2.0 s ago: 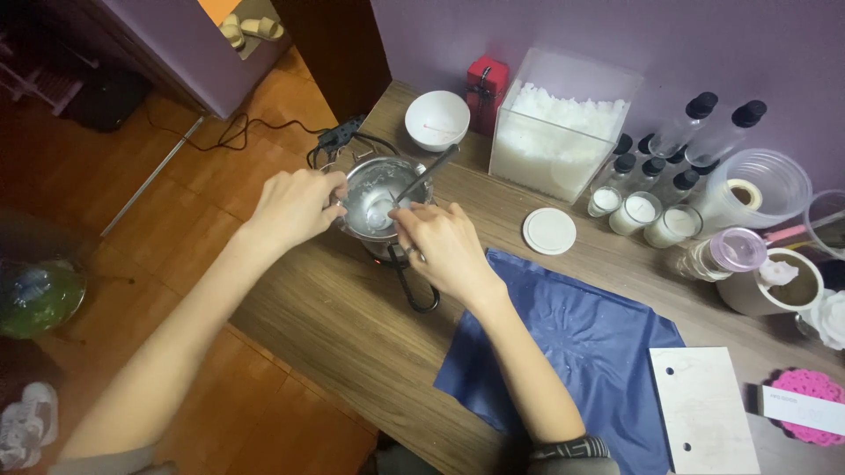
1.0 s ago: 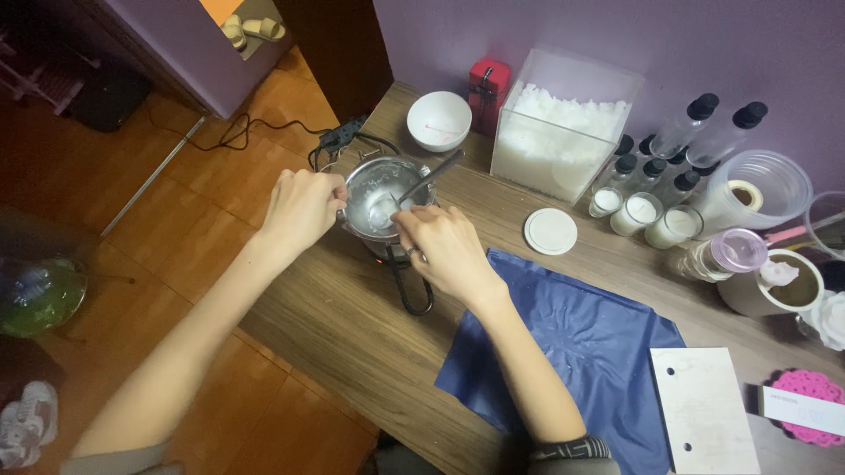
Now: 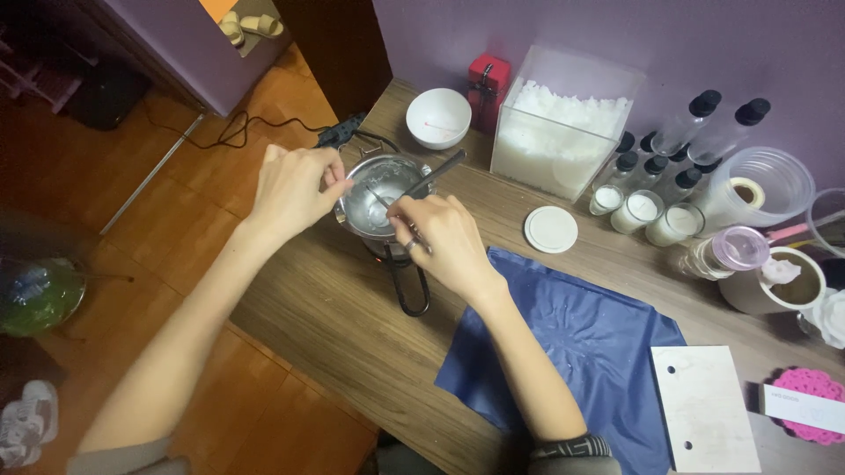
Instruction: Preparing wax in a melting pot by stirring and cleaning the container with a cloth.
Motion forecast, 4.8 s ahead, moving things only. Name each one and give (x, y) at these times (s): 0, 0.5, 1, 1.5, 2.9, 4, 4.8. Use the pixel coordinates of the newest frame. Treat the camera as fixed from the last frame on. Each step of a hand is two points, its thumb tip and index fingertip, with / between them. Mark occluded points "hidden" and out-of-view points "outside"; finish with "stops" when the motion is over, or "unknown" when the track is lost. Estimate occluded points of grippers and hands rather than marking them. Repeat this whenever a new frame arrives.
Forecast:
steel melting pot with black handle: (384, 198) (384, 198) (387, 198) (392, 198) (401, 196) (397, 201) (409, 159)
long metal spoon: (421, 183) (421, 183) (421, 183) (421, 183) (421, 183) (421, 183) (447, 148)
thin double-ended metal tool: (391, 208) (412, 202) (423, 184) (438, 167) (455, 166) hidden hidden
white wax disc: (379, 211) (379, 211) (379, 211) (379, 211) (379, 211) (379, 211) (392, 184)
left hand: (344, 187)/(339, 185) (343, 159)/(335, 160) (350, 188)/(338, 205) (345, 190)/(351, 177) (352, 183)/(359, 164) (398, 280)/(359, 238) (402, 277)/(362, 242)
right hand: (394, 224)/(397, 224) (415, 211)/(411, 203) (411, 186)/(409, 183) (435, 162)/(430, 160) (450, 158)/(447, 168) (523, 228)/(502, 215) (429, 264)/(422, 242)

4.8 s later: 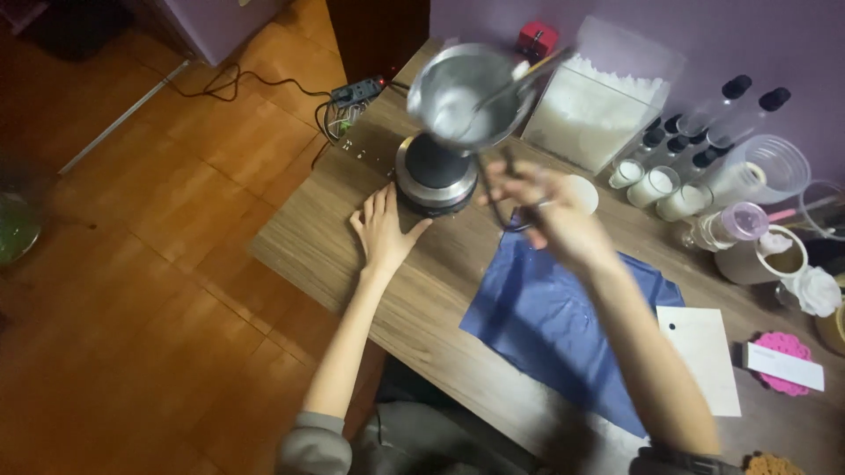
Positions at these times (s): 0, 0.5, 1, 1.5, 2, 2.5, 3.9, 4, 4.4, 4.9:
steel melting pot with black handle: (467, 99) (565, 56) (502, 83) (472, 147) (501, 200) stops
long metal spoon: (508, 91) (605, 43) (550, 69) (480, 132) hidden hidden hidden hidden hidden (508, 174)
thin double-ended metal tool: hidden (688, 176) (609, 188) hidden hidden hidden outside outside (667, 364) (437, 359)
white wiping cloth: hidden hidden hidden hidden hidden hidden outside outside (774, 457) (585, 353)
white wax disc: (458, 115) (543, 78) (488, 103) hidden hidden hidden hidden hidden hidden (549, 223)
left hand: (431, 224)/(394, 185) (434, 219)/(393, 185) (434, 220)/(394, 187) (413, 225)/(395, 206) (434, 269)/(433, 240) (757, 370)/(765, 359) outside outside (730, 419)/(721, 344) (485, 334)/(468, 306)
right hand: (505, 182)/(492, 167) (652, 158)/(610, 141) (577, 175)/(547, 156) (470, 205)/(455, 198) (487, 215)/(447, 229) outside unknown

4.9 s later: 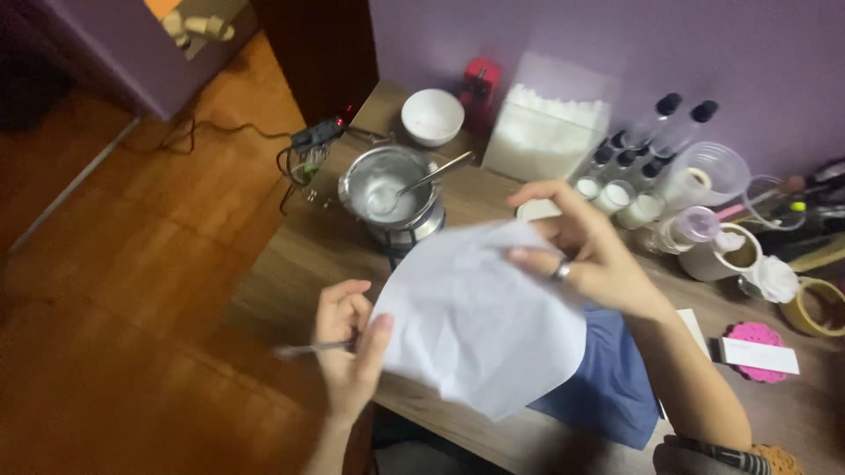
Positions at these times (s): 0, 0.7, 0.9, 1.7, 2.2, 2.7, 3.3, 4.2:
steel melting pot with black handle: (391, 189) (391, 189) (391, 189) (443, 124) (536, 141) (527, 135) (497, 128) (483, 148)
long metal spoon: (422, 179) (422, 179) (422, 179) (492, 121) (588, 151) (571, 141) (539, 134) (531, 158)
thin double-ended metal tool: (341, 346) (407, 378) (397, 349) (356, 232) (416, 257) (416, 243) (387, 229) (376, 258)
white wiping cloth: (478, 317) (453, 354) (478, 332) (481, 185) (502, 188) (526, 190) (456, 212) (497, 204)
white wax disc: (387, 201) (387, 201) (387, 201) (474, 136) (612, 159) (607, 154) (558, 147) (538, 168)
left hand: (386, 314)/(370, 290) (451, 352)/(444, 360) (403, 323)/(410, 327) (380, 213)/(411, 218) (444, 248)/(477, 254) (447, 232)/(474, 234) (417, 203)/(443, 206) (408, 243)/(441, 253)
right hand: (512, 257)/(512, 207) (457, 381)/(438, 302) (481, 311)/(472, 302) (496, 214)/(516, 171) (515, 200)/(514, 167) (536, 209)/(536, 159) (480, 226)/(471, 171) (506, 205)/(505, 187)

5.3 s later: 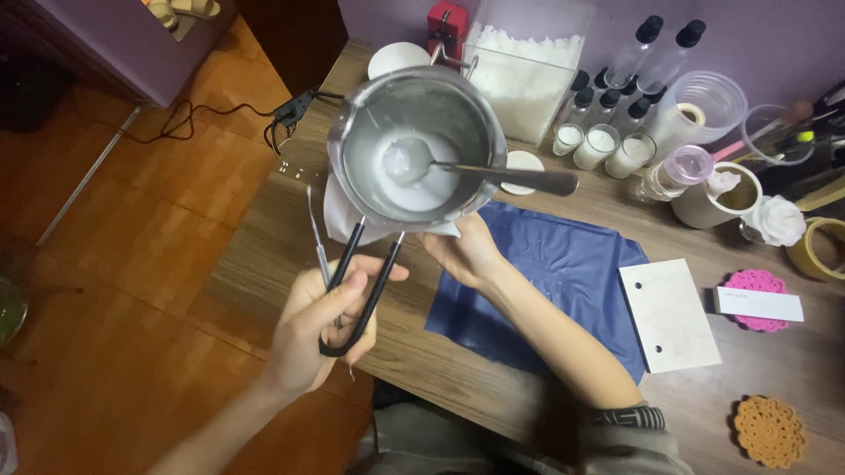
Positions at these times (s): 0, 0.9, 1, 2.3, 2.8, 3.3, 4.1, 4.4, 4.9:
steel melting pot with black handle: (415, 148) (384, 176) (326, 163) (264, 171) (273, 172) (291, 172) (296, 171) (291, 167) (287, 167)
long metal spoon: (478, 172) (434, 189) (374, 165) (317, 172) (327, 173) (345, 178) (347, 178) (344, 173) (338, 168)
thin double-ended metal tool: (326, 274) (327, 289) (281, 279) (221, 291) (228, 291) (245, 290) (244, 286) (241, 283) (238, 282)
white wiping cloth: (376, 227) (426, 241) (429, 195) (413, 131) (367, 151) (387, 147) hidden hidden (443, 186)
white wax disc: (413, 174) (385, 188) (335, 177) (274, 184) (283, 186) (300, 187) (302, 187) (300, 183) (296, 183)
left hand: (363, 274)/(404, 277) (353, 294)/(380, 286) (313, 279)/(338, 272) (249, 282)/(292, 269) (254, 282)/(297, 271) (269, 283)/(309, 269) (267, 279)/(310, 267) (263, 276)/(310, 262) (261, 275)/(302, 261)
right hand: (429, 197)/(410, 172) (429, 225)/(420, 209) (450, 195)/(447, 191) (416, 120)/(421, 113) (391, 171)/(386, 178) (398, 169)/(403, 171) (367, 162)/(376, 156) (374, 191)/(374, 183) (461, 192)/(451, 180)

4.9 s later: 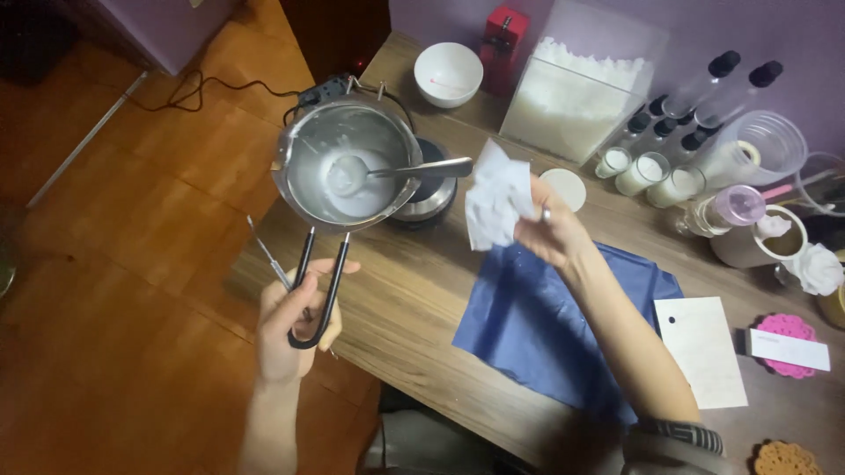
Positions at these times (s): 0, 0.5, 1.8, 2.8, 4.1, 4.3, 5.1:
steel melting pot with black handle: (347, 165) (349, 164) (336, 161) (351, 155) (409, 166) (409, 166) (400, 166)
long metal spoon: (400, 170) (405, 171) (390, 169) (401, 160) (447, 169) (448, 170) (437, 162)
thin double-ended metal tool: (287, 282) (288, 282) (271, 281) (287, 267) (363, 248) (363, 248) (369, 242)
white wiping cloth: (499, 198) (482, 231) (431, 197) (421, 280) (475, 270) stops
white wax disc: (355, 182) (358, 182) (345, 180) (356, 175) (409, 179) (409, 179) (400, 178)
left hand: (313, 278)/(350, 264) (314, 278)/(353, 265) (299, 279)/(342, 263) (313, 262)/(351, 252) (383, 239)/(404, 238) (370, 235)/(408, 237) (381, 241)/(403, 243)
right hand: (519, 207)/(507, 192) (507, 234)/(494, 224) (453, 201)/(445, 204) (436, 303)/(437, 301) (483, 299)/(490, 298) (475, 301)/(484, 297) (460, 173)/(472, 138)

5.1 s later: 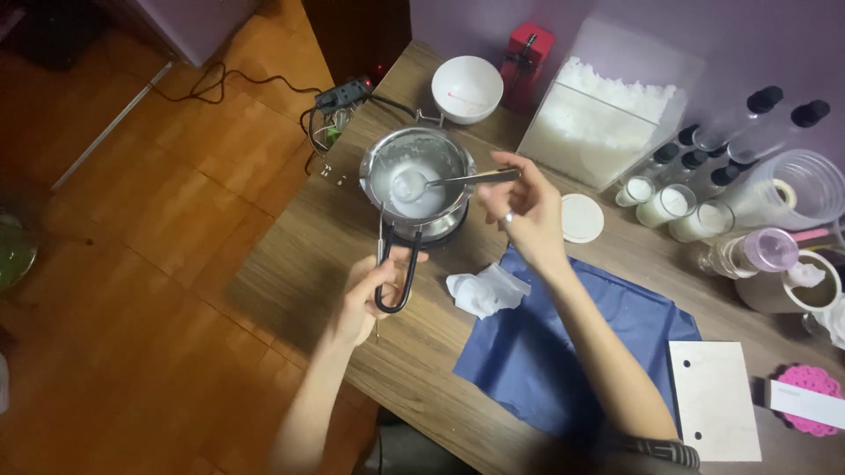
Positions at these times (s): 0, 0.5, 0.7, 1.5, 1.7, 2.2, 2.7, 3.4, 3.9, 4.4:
long metal spoon: (456, 179) (461, 186) (461, 186) (446, 154) (466, 142) (503, 133) (493, 137) (492, 151) (490, 169) (494, 170)
thin double-ended metal tool: (380, 257) (389, 253) (393, 254) (383, 260) (389, 257) (371, 258) (374, 255) (319, 217) (362, 174) (369, 168)
white wax disc: (416, 193) (424, 200) (427, 200) (429, 199) (430, 196) (443, 174) (438, 164) (419, 168) (424, 184) (424, 184)
left hand: (393, 258)/(416, 260) (420, 274)/(425, 275) (423, 277)/(428, 277) (415, 272)/(423, 274) (413, 269)/(422, 271) (397, 264)/(411, 257) (385, 249)/(404, 276) (353, 205)/(361, 198) (387, 176)/(382, 181) (399, 168)/(387, 173)
right hand: (479, 193)/(493, 157) (489, 178)/(483, 176) (480, 183)/(476, 180) (460, 129)/(457, 128) (494, 114)/(488, 117) (552, 108)/(535, 116) (530, 126)/(520, 129) (545, 141)/(533, 142) (527, 161)/(519, 163) (531, 182)/(524, 178)

